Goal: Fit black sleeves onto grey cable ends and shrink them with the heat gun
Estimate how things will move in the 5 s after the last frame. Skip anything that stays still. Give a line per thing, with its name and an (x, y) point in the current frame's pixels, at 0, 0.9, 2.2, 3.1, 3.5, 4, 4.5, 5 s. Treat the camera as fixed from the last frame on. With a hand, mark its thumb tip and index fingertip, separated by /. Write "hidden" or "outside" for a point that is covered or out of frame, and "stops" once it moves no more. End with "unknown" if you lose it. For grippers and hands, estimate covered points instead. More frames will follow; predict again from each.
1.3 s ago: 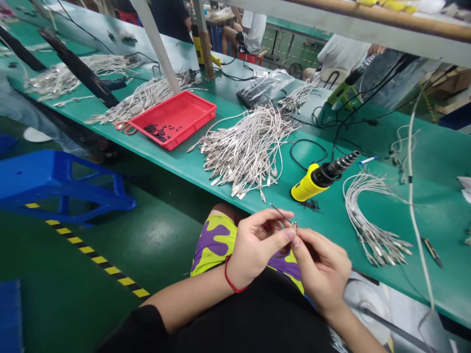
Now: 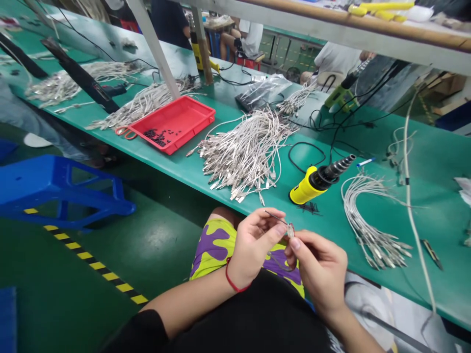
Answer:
grey cable with connector: (291, 235) (362, 218) (350, 214) (356, 219) (358, 221) (363, 225) (378, 232) (371, 229)
left hand: (283, 228)/(283, 218) (276, 210)/(278, 212) stops
right hand: (291, 242)/(288, 244) (386, 173)/(375, 174) (369, 167)/(359, 170) (378, 173)/(367, 175) (382, 175)/(372, 178) (386, 179)/(376, 181) (404, 194)/(408, 189) (378, 190)/(380, 180)

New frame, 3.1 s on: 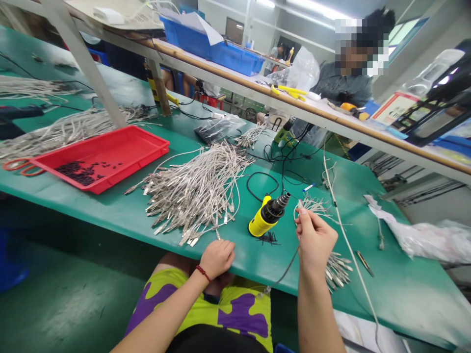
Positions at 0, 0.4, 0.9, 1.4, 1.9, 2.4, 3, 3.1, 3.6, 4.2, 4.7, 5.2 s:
grey cable with connector: (294, 256) (296, 258) (300, 261) (308, 273) (302, 270) (299, 265) (298, 261) (298, 261) (296, 258) (293, 253) (308, 302) (242, 330)
left hand: (232, 251)/(234, 252) (231, 251)/(234, 252) (232, 250)/(233, 251) (231, 250)/(233, 251) (231, 251)/(232, 252) (231, 251)/(232, 252) (231, 251)/(232, 252) (231, 251)/(232, 252) (231, 251)/(232, 252) (231, 251)/(232, 252) (230, 251)/(237, 253) (256, 297)/(255, 287)
right hand: (303, 210)/(299, 210) (306, 212)/(302, 212) (309, 215)/(305, 215) (320, 231)/(321, 226) (304, 228)/(302, 220) (300, 221)/(297, 214) (299, 218)/(297, 212) (299, 217)/(296, 211) (297, 213)/(295, 208) (300, 203)/(298, 200) (330, 238)/(318, 239) (258, 282)/(262, 289)

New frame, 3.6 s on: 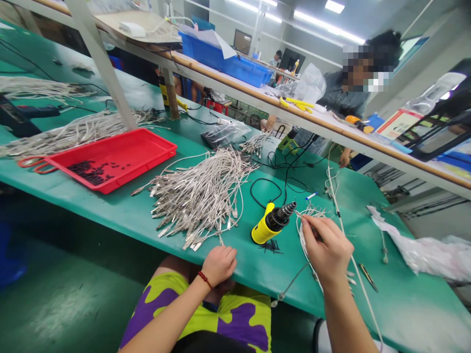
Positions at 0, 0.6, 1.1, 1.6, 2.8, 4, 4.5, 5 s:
grey cable with connector: (303, 269) (300, 264) (317, 315) (251, 341) (244, 312) outside outside outside
thin black sleeve: hidden hidden hidden (245, 276) (230, 275) (236, 293) (234, 299) hidden
left hand: (234, 258)/(235, 259) (234, 258)/(235, 259) (234, 258)/(241, 260) (266, 308)/(265, 297) (251, 306)/(253, 294) (247, 305)/(242, 302) (233, 307)/(231, 308) (234, 323)/(232, 323)
right hand: (304, 223)/(303, 218) (307, 213)/(305, 211) (339, 251)/(326, 251) (267, 291)/(270, 299) (253, 314)/(265, 321) (260, 325)/(272, 332) (260, 327)/(271, 331) (256, 321)/(266, 326)

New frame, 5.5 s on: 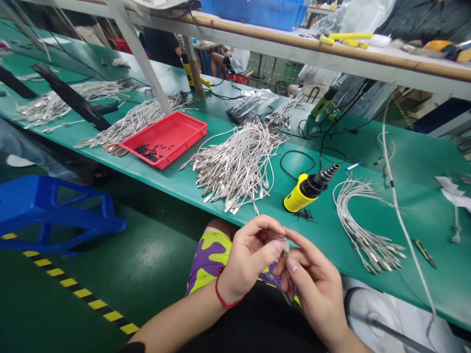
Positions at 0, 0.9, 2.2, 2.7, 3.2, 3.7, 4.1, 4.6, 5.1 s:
grey cable with connector: (288, 273) (325, 240) (316, 222) (317, 226) (308, 249) (278, 252) (278, 257) (275, 245) (272, 239)
left hand: (282, 245)/(283, 237) (308, 245)/(320, 242) (291, 260)/(291, 263) (291, 261)/(292, 265) (293, 255)/(294, 244) (275, 251)/(281, 249) (279, 261)/(280, 250) (271, 239)/(275, 232) (266, 234)/(269, 231)
right hand: (289, 260)/(285, 232) (345, 207)/(344, 209) (353, 176)/(349, 180) (351, 178)/(345, 181) (324, 220)/(336, 203) unknown

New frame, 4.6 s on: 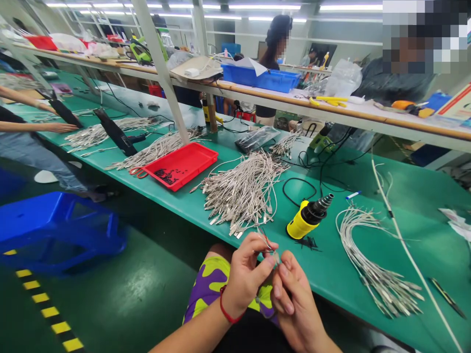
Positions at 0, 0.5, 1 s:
left hand: (273, 258)/(276, 251) (269, 253)/(272, 250) (267, 250)/(269, 260)

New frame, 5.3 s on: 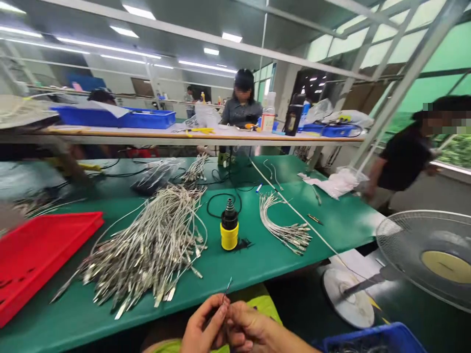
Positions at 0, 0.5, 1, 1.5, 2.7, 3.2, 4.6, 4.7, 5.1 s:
grey cable with connector: (225, 297) (194, 302) (200, 301) (221, 306) (216, 308) (212, 309) (217, 333) (209, 338) (207, 345)
thin black sleeve: hidden hidden (242, 252) (242, 265) (236, 269) (215, 297) (197, 293) (202, 292) (203, 294)
left hand: (225, 306)/(225, 309) (200, 299)/(199, 304) (211, 299)/(203, 305) (226, 307)/(216, 316) (222, 307)/(211, 320) (221, 306)/(211, 315) (208, 303)/(208, 305) stops
right hand: (226, 304)/(224, 331) (246, 247)/(247, 242) (245, 256)/(243, 253) (237, 269)/(239, 266) (234, 273)/(234, 273) (217, 300)/(219, 298) (210, 301)/(207, 305) (208, 305)/(207, 312) (206, 315)/(206, 334)

